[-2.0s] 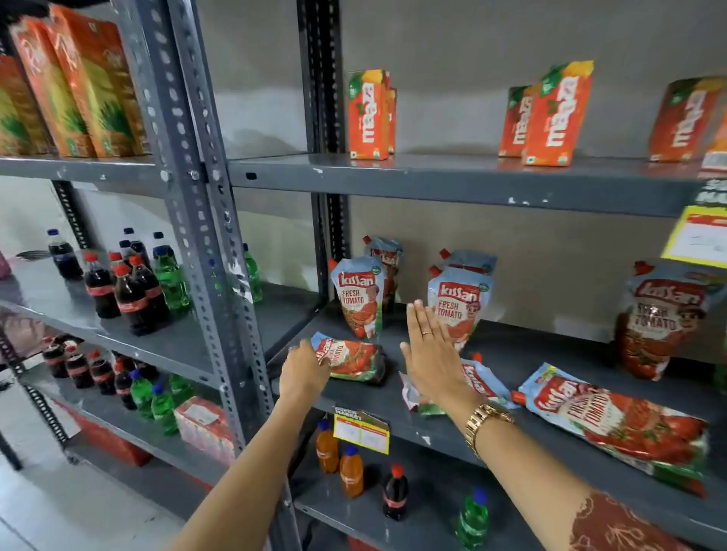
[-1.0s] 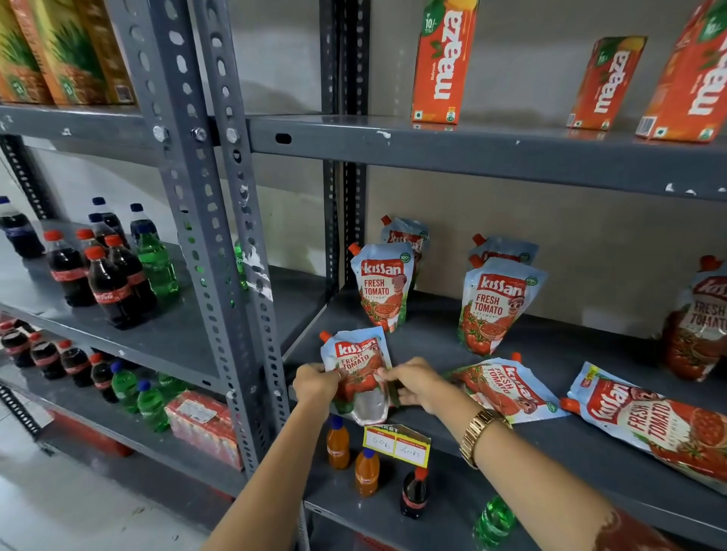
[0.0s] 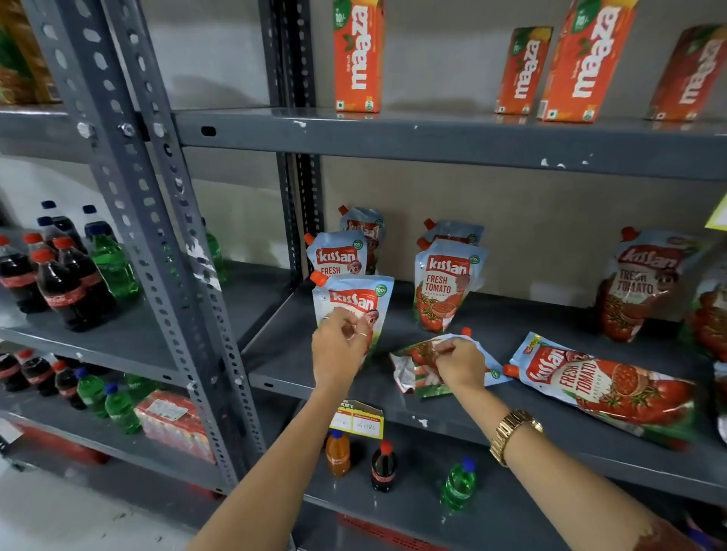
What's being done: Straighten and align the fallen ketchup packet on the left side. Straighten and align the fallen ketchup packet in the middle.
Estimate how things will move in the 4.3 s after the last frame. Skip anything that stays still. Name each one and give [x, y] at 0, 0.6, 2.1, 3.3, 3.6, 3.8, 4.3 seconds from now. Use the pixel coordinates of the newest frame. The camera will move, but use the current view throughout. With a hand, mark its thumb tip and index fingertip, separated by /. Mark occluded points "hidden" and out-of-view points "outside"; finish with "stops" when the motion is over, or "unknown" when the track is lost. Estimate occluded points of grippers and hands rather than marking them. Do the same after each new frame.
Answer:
small Kissan ketchup pouch: [443, 366] [448, 380] [452, 340] stops
large Kissan ketchup pouch: [602, 389] [602, 389] [602, 389] [602, 397] [612, 348] [618, 356] [634, 352]
left hand: [361, 317]/[356, 322] [421, 365]/[405, 381] [532, 400]/[515, 401] [569, 385]/[577, 383] [572, 339]/[571, 333] [566, 342]/[564, 337] [641, 347]/[635, 358]
right hand: [443, 356]/[433, 351] [463, 382]/[467, 391] [619, 364]/[605, 348] [627, 382]/[634, 387] [643, 355]/[642, 351] [644, 369]/[654, 363] outside

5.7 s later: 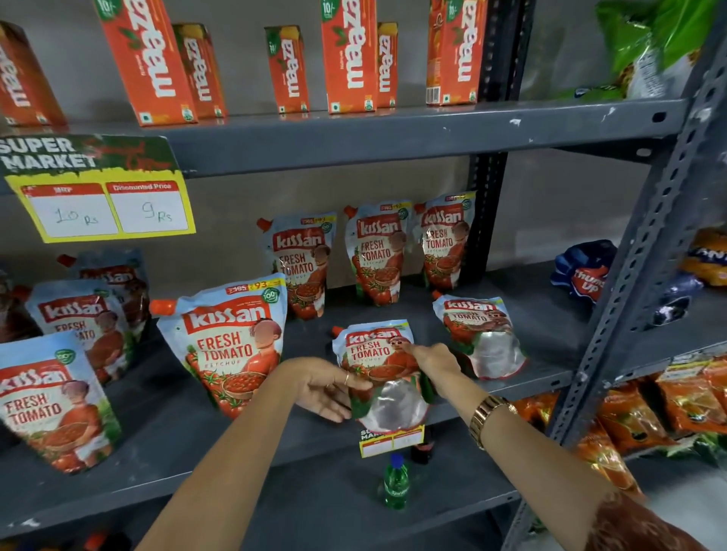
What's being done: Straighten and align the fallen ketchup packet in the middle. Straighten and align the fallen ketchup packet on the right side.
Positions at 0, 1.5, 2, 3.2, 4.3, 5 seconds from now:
large Kissan ketchup pouch: [384, 375] [371, 311] stops
large Kissan ketchup pouch: [479, 334] [479, 334] [479, 334] [525, 295] [508, 298] [508, 298]
left hand: [369, 383]/[359, 393] [403, 314]/[404, 322] [463, 326]/[454, 342] [515, 320]/[505, 310] [412, 350]/[419, 354] [369, 355]/[352, 345]
right hand: [403, 344]/[417, 357] [504, 303]/[500, 291] [496, 321]/[498, 332] [555, 302]/[543, 305] [484, 336]/[482, 339] [407, 341]/[396, 344]

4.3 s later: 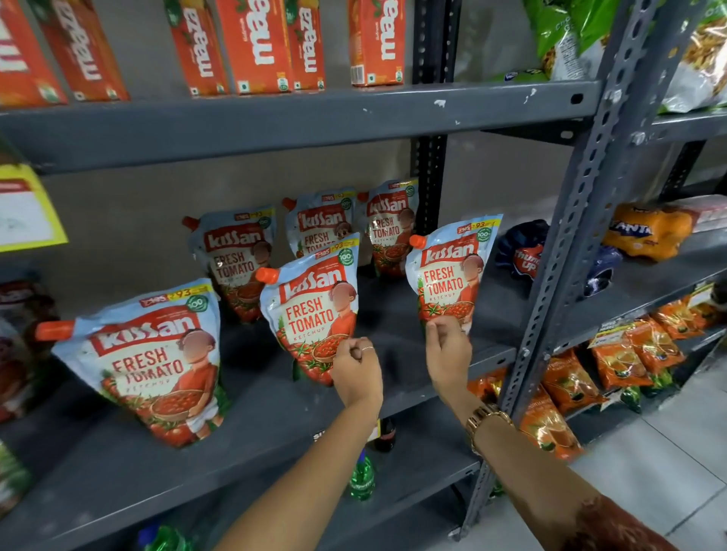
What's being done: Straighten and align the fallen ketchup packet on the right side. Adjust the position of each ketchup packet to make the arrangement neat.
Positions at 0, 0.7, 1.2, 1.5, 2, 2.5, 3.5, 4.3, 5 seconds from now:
small Kissan ketchup pouch: [10, 477] [10, 477] [10, 477] [10, 477] [10, 477] [10, 477] [10, 477] outside outside
large Kissan ketchup pouch: [153, 366] [153, 366] [153, 366] [153, 366] [153, 366] [171, 365] [244, 361] stops
large Kissan ketchup pouch: [315, 312] [318, 315] [357, 314] [363, 315] stops
left hand: [362, 345]/[369, 349] [317, 355]/[300, 346] [353, 352]/[336, 343] [309, 366]/[301, 356] [157, 415]/[140, 409] [166, 426]/[163, 398] [47, 464]/[70, 443] outside outside
right hand: [433, 324]/[431, 327] [357, 336]/[346, 340] [392, 340]/[383, 338] [384, 349]/[381, 345] [253, 392]/[262, 373] [215, 392]/[230, 388] [202, 417]/[203, 409] outside outside

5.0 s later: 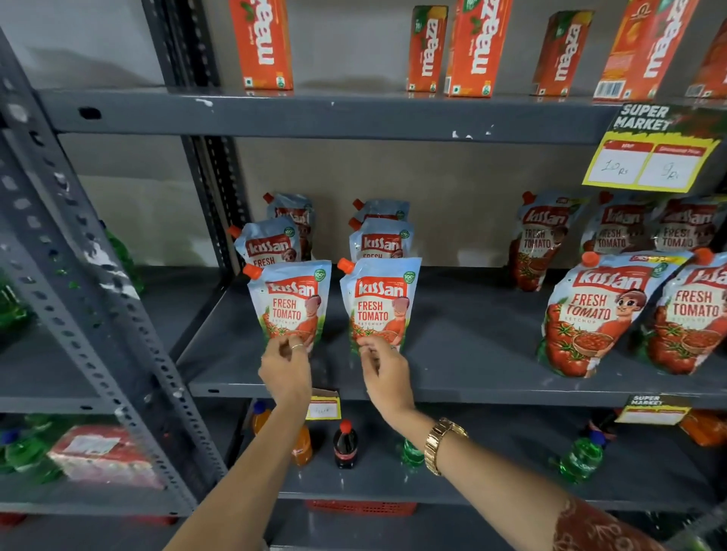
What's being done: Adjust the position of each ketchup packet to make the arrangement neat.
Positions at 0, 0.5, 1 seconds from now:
small Kissan ketchup pouch: [291, 307] [293, 311] [263, 310]
left hand: [291, 339]/[291, 341] [277, 338]/[263, 328] [247, 338]/[237, 327]
right hand: [365, 349]/[359, 342] [304, 353]/[314, 325] [280, 354]/[291, 327]

